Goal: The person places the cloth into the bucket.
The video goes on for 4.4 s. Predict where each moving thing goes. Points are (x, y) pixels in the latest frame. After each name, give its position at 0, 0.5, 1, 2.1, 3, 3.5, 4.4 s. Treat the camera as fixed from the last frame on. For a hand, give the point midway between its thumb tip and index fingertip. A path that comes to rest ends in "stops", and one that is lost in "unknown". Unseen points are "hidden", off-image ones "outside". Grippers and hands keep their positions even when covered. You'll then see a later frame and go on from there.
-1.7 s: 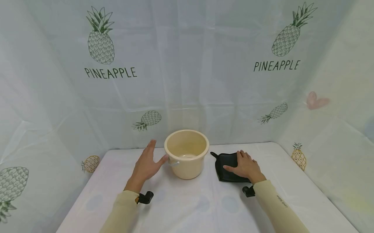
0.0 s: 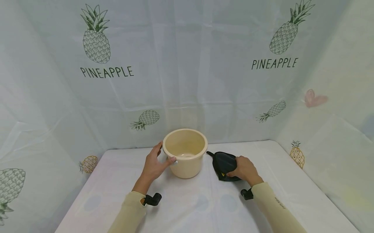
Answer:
dark grey cloth: (226, 165) (224, 164) (224, 161) (227, 140) (227, 127) (221, 125) (198, 123)
right hand: (234, 171) (233, 171) (233, 167) (236, 145) (237, 130) (230, 129) (206, 127)

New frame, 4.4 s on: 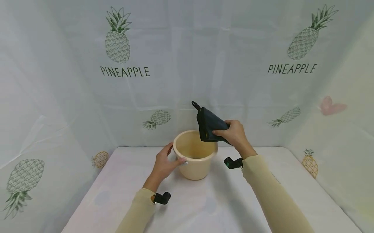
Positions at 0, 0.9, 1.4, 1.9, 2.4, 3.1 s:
dark grey cloth: (211, 125) (194, 132) (193, 137) (192, 140) (193, 146) (195, 154)
right hand: (219, 129) (201, 136) (201, 139) (200, 140) (199, 144) (199, 147)

